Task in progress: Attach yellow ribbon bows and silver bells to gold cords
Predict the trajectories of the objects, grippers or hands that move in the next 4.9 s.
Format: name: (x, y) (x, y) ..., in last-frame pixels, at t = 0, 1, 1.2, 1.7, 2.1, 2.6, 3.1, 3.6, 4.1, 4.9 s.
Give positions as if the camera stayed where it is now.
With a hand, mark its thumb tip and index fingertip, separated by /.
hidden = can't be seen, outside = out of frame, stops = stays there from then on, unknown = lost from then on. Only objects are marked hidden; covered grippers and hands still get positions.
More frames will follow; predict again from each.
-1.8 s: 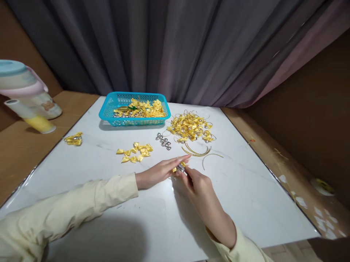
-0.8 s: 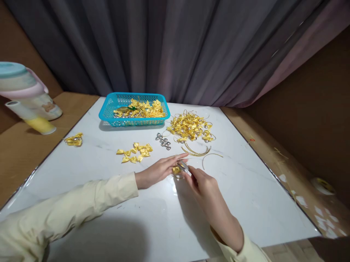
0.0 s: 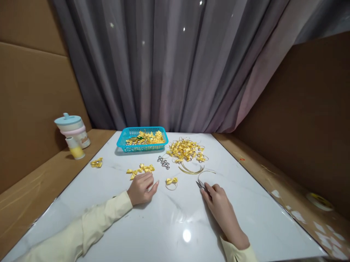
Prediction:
yellow bow ornament with bell and cord loop: (172, 181) (159, 188) (155, 195) (156, 193) (157, 190) (158, 193) (157, 191) (158, 190) (156, 189) (190, 150)
left hand: (157, 182)/(150, 193) (153, 179)/(155, 186) (157, 186)/(160, 192) (158, 191)/(160, 193) (157, 188)/(160, 192) (159, 194)/(162, 197) (159, 192)/(161, 194) (159, 191)/(159, 193) (159, 186)/(159, 191) (158, 219)/(171, 210)
right hand: (203, 189)/(203, 188) (169, 186)/(161, 184) (163, 192)/(156, 188) (162, 193)/(163, 190) (167, 188)/(163, 191) (167, 189)/(161, 182) (168, 190)/(161, 180) (170, 186)/(165, 178) (172, 188)/(162, 183) (195, 146)/(188, 142)

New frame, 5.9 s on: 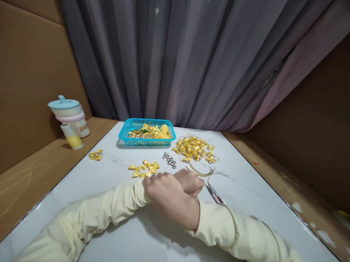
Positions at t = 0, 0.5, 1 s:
left hand: (204, 188)/(199, 195) (213, 195)/(216, 180) (212, 200)/(203, 207)
right hand: (145, 176)/(144, 183) (137, 208)/(132, 188) (148, 202)/(140, 191)

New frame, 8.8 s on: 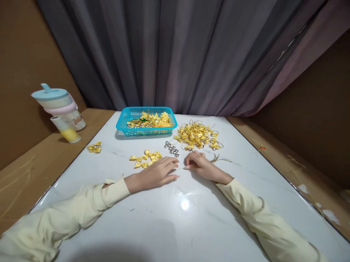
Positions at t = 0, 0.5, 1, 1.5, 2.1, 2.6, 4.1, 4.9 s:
gold cord: (189, 167) (183, 169) (177, 151) (172, 142) (176, 144) (192, 158) (190, 148) (189, 150)
small silver bell: hidden hidden (182, 160) (176, 171) (174, 154) (193, 160) hidden hidden
left hand: (177, 176)/(179, 169) (185, 169)/(184, 171) (179, 149)/(177, 152) (171, 141)/(171, 145) (179, 142)/(182, 150) (189, 160)/(187, 166) (184, 156)/(190, 152) (189, 150)/(187, 156)
right hand: (185, 166)/(188, 167) (185, 166)/(186, 166) (183, 154)/(182, 158) (175, 165)/(176, 174) (176, 157)/(179, 160) (200, 158)/(194, 165) (194, 150)/(192, 156) (187, 157)/(180, 158)

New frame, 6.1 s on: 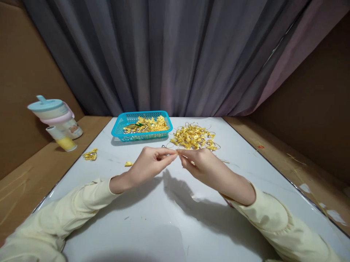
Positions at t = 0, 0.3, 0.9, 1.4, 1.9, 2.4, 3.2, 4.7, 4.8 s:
left hand: (176, 156)/(180, 157) (177, 156)/(179, 158) (179, 152)/(180, 157) (180, 152)/(180, 156) (175, 157)/(175, 147) (174, 158)/(175, 149) (175, 159)/(175, 155) (176, 156)/(179, 163) (177, 155)/(179, 163)
right hand: (184, 158)/(181, 165) (184, 158)/(180, 162) (184, 155)/(178, 153) (184, 154)/(178, 153) (183, 155)/(176, 153) (179, 157)/(174, 156) (179, 157)/(175, 158) (191, 155)/(183, 155) (191, 157)/(184, 157)

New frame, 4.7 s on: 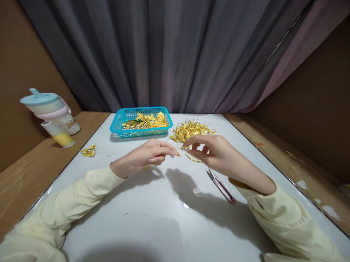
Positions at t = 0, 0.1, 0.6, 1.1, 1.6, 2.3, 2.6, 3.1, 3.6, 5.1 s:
gold cord: (180, 151) (181, 152) (179, 153) (178, 153) (181, 153) (179, 156) (179, 157) (178, 157) (178, 155) (174, 158)
left hand: (176, 151)/(179, 158) (177, 151)/(179, 158) (177, 151)/(177, 158) (178, 152)/(176, 159) (178, 153)/(180, 158) (179, 156)/(180, 161) (176, 155)/(179, 160) (175, 152)/(177, 156) (174, 150)/(175, 153) (167, 149)/(171, 150)
right hand: (191, 151)/(183, 151) (191, 153)/(184, 153) (185, 156)/(180, 157) (186, 156)/(181, 158) (189, 155)/(181, 154) (188, 159)/(184, 167) (184, 160)/(181, 170) (184, 159)/(177, 169) (185, 160)/(179, 167) (184, 164)/(177, 167)

